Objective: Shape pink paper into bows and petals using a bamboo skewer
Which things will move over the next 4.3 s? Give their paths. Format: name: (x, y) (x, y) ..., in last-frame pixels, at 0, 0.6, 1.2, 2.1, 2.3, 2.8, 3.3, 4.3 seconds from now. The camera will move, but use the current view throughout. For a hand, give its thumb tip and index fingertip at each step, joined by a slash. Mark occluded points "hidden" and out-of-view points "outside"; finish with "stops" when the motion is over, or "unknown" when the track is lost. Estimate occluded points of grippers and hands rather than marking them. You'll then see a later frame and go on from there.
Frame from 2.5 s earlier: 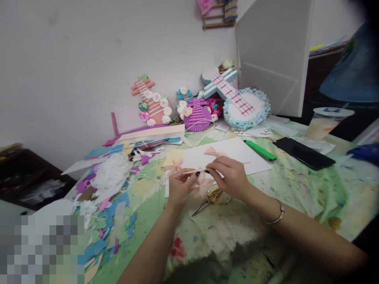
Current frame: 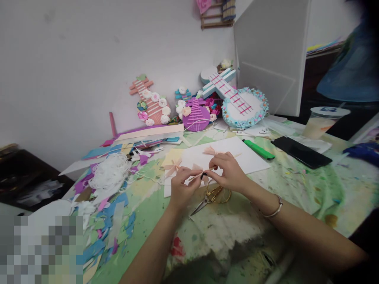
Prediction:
left hand: (200, 176)/(204, 172) (200, 177)/(205, 175) (201, 180)/(205, 178) (199, 179)/(203, 176) (197, 177)/(200, 172) (197, 174)/(194, 167) (194, 172)/(187, 164) (202, 175)/(202, 175)
right hand: (206, 171)/(213, 171) (205, 174)/(212, 171) (204, 174)/(211, 171) (206, 173)/(204, 175) (205, 173)/(201, 175) (205, 175)/(203, 178) (205, 176)/(203, 178) (206, 171)/(207, 172)

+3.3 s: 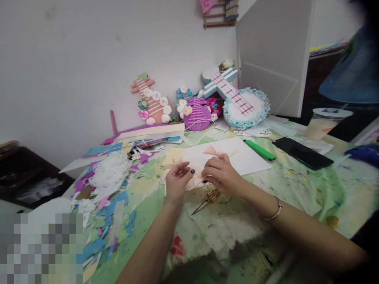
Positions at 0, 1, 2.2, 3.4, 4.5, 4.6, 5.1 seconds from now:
bamboo skewer: (213, 170) (214, 167) (220, 174) (223, 176) stops
pink paper flower: (197, 180) (199, 174) (203, 175) (209, 180) stops
left hand: (195, 172)/(188, 164) (203, 175)/(204, 175) (204, 176)/(202, 176) (213, 182)/(212, 184) stops
right hand: (206, 175)/(204, 178) (207, 170)/(208, 171) (208, 176)/(211, 177) (216, 178)/(215, 182) stops

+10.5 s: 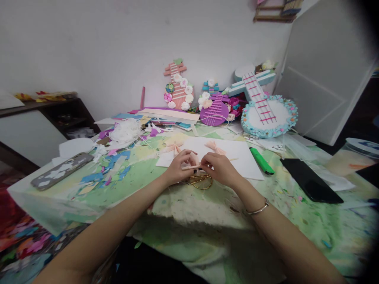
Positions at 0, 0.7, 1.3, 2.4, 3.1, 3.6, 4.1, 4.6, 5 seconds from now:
left hand: (197, 169)/(194, 168) (197, 171)/(194, 169) (197, 171)/(194, 168) (199, 166)/(193, 168) (201, 173)/(199, 172) (195, 161)/(196, 157) (199, 167)/(198, 164) (198, 166)/(197, 162) (198, 163)/(200, 162)
right hand: (203, 166)/(203, 168) (203, 166)/(204, 167) (204, 166)/(204, 167) (207, 163)/(205, 165) (204, 163)/(204, 163) (204, 163)/(204, 166) (203, 162)/(204, 165) (204, 163)/(206, 166) (206, 159)/(202, 159)

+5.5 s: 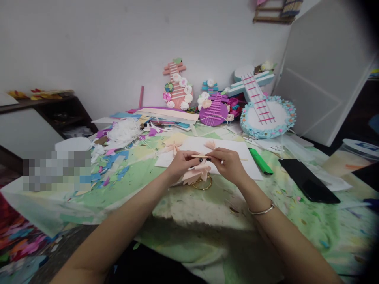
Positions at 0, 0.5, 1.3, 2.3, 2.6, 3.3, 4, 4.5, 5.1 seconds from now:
left hand: (204, 161)/(206, 159) (204, 162)/(206, 160) (202, 155)/(198, 165) (201, 157)/(204, 159) (202, 159)/(205, 159) (200, 160)/(204, 159) (201, 160)/(204, 158) (201, 160)/(203, 159) (202, 161)/(202, 162)
right hand: (211, 157)/(205, 157) (211, 157)/(202, 155) (210, 159)/(201, 156) (208, 158)/(209, 160) (208, 158)/(209, 160) (211, 159)/(208, 160) (210, 159)/(210, 161) stops

